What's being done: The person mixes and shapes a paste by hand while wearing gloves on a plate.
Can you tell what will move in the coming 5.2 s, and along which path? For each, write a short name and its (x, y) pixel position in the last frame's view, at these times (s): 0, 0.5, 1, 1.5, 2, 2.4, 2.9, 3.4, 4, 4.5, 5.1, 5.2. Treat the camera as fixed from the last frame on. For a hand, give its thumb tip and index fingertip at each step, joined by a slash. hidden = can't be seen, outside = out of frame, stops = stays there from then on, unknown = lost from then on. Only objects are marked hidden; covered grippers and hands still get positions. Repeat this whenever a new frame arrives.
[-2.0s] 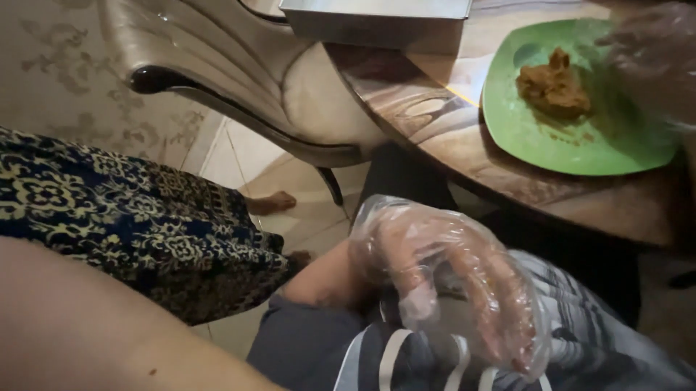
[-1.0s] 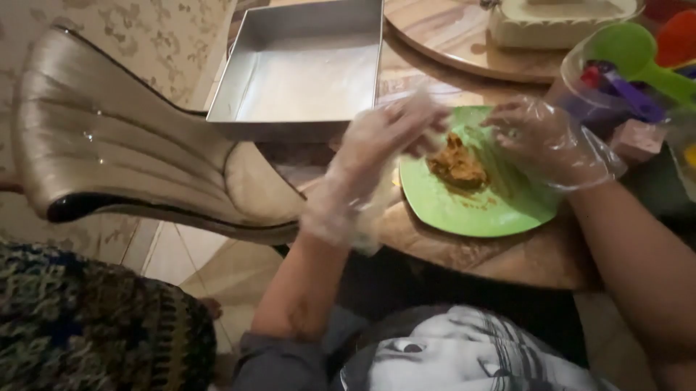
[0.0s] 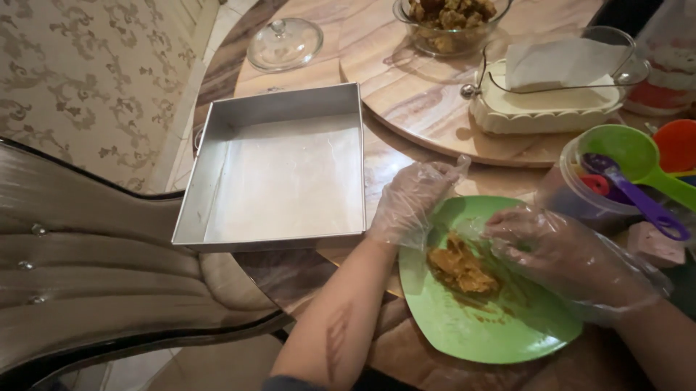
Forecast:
orange-brown paste lump: (462, 268) (462, 268) (462, 268) (462, 268) (462, 268) (449, 255) (450, 256) (454, 261) (454, 256) (460, 250) (450, 247) (450, 251)
left hand: (454, 181)/(466, 164) (465, 170)/(457, 178) (468, 168)/(457, 180) (467, 174)/(458, 185) (464, 187)/(461, 197) (458, 184)/(452, 197) (457, 186)/(453, 191) (465, 193)/(458, 193) (462, 193)/(454, 191) (466, 191)/(457, 190) (466, 189)/(458, 188) (464, 185)/(457, 184)
right hand: (501, 246)/(485, 232) (504, 246)/(486, 230) (502, 248)/(485, 234) (504, 248)/(488, 235) (518, 236)/(505, 217) (450, 290)/(467, 233) (463, 282)/(472, 259) (464, 287)/(482, 274) (486, 284)/(484, 272) (463, 253)/(475, 223) (446, 266)/(449, 238) (445, 270)/(450, 245)

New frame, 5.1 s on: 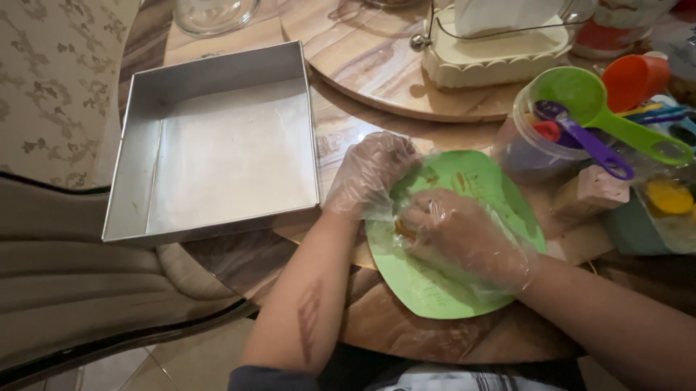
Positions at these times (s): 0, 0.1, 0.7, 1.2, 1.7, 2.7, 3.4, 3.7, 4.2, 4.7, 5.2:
orange-brown paste lump: (411, 226) (411, 230) (428, 232) (424, 220) (417, 237) (446, 240) (452, 237) (451, 232) (467, 235) (482, 237) (448, 236)
right hand: (409, 245)/(410, 217) (408, 249)/(411, 224) (421, 230)/(420, 222) (463, 217)/(435, 218) (410, 260)/(392, 197) (429, 254)/(440, 243) (474, 237)/(454, 235) (456, 259)/(440, 231) (438, 245)/(460, 242) (461, 214)/(471, 216) (499, 215)/(477, 228)

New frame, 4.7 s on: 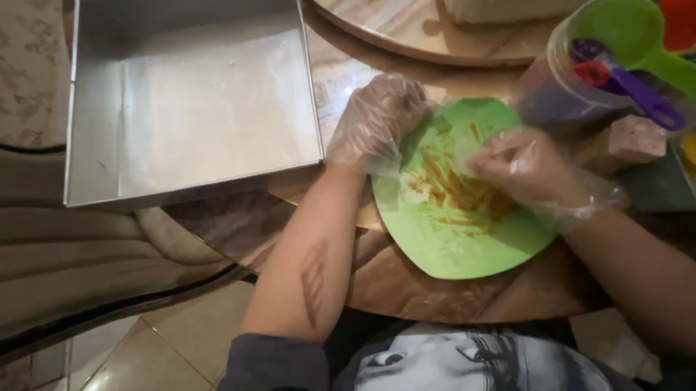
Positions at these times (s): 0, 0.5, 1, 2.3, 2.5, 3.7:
orange-brown paste lump: (485, 187) (457, 191) hidden (473, 180) (450, 183) (448, 179)
right hand: (466, 162)/(476, 164) (520, 157)/(493, 173) (427, 189)/(434, 178) (483, 162)/(451, 142) (474, 197)/(438, 178) (442, 198)/(442, 184)

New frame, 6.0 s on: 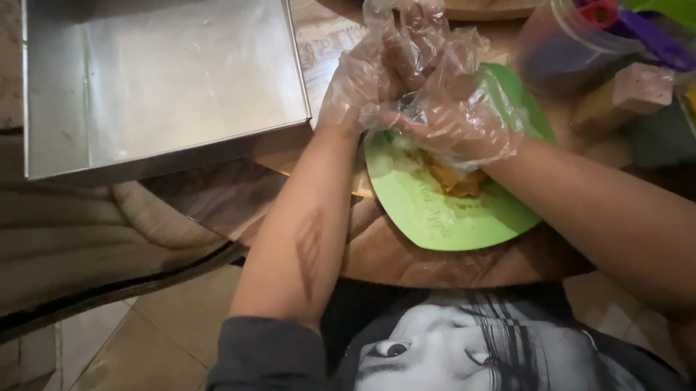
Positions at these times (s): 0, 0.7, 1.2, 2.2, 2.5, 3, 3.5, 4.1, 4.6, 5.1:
orange-brown paste lump: (457, 176) (457, 176) (437, 178) (436, 170) (427, 171) (422, 169) (423, 166) (431, 166) (425, 172) (415, 172)
left hand: (393, 19)/(408, 16) (370, 65)/(380, 82) (400, 73)/(397, 80) (395, 83)/(388, 96) (392, 84)/(385, 93) (394, 82)/(388, 88) (396, 73)/(393, 90) (394, 77)/(387, 89) (398, 79)/(391, 94) (394, 79)/(388, 89)
right hand: (450, 45)/(442, 53) (425, 153)/(408, 127) (414, 141)/(426, 126) (474, 139)/(456, 129) (469, 164)/(434, 125) (442, 189)/(426, 145) (446, 171)/(459, 177) (471, 157)/(450, 148) (458, 211)/(420, 134) (442, 185)/(443, 175)

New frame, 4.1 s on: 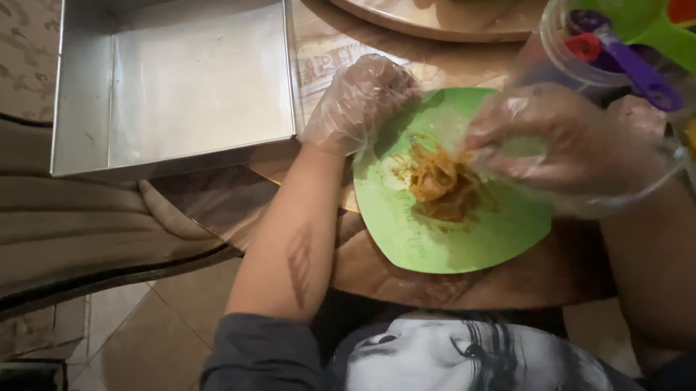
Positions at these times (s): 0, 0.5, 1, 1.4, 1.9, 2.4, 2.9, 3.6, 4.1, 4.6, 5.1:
orange-brown paste lump: (442, 181) (440, 184) (429, 184) (426, 183) (441, 183) (432, 200) (454, 182) (462, 172) (463, 172) (457, 174) (454, 168)
left hand: (416, 88)/(409, 99) (420, 90)/(412, 104) (416, 89)/(409, 99) (415, 90)/(409, 99) (419, 88)/(413, 99) (416, 91)/(406, 110) (432, 88)/(423, 102) (451, 80)/(420, 104) (438, 78)/(429, 89) (442, 82)/(418, 110) (436, 78)/(422, 102)
right hand: (486, 173)/(465, 163) (473, 225)/(439, 145) (457, 197)/(459, 186) (458, 186)/(472, 192) (499, 171)/(487, 161) (450, 190)/(435, 182) (510, 161)/(489, 137) (548, 159)/(513, 159) (516, 177)/(509, 184) (516, 151)/(470, 145) (521, 165)/(489, 166)

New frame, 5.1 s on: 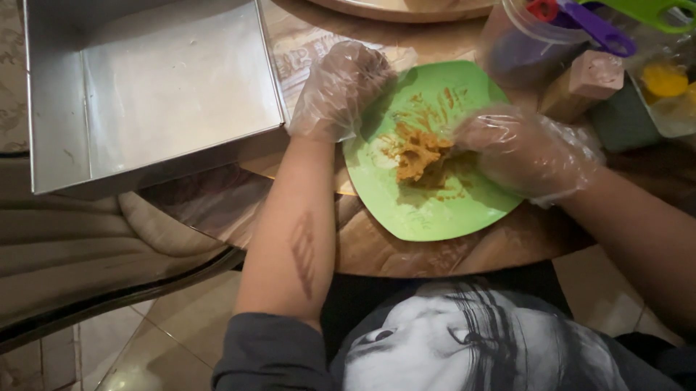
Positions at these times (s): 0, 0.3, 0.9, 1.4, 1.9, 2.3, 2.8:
orange-brown paste lump: (422, 154) (425, 157) (436, 177) (434, 179) (440, 189) (437, 187) (435, 183)
left hand: (393, 70)/(383, 94) (393, 73)/(390, 87) (394, 69)/(389, 98) (428, 85)/(400, 111) (421, 96)/(396, 114) (420, 99)/(400, 100) (419, 88)/(392, 109)
right hand: (482, 144)/(453, 148) (468, 171)/(456, 162) (509, 187)/(495, 184) (476, 202)/(468, 182) (480, 199)/(474, 190) (461, 210)/(470, 170) (472, 187)/(472, 167)

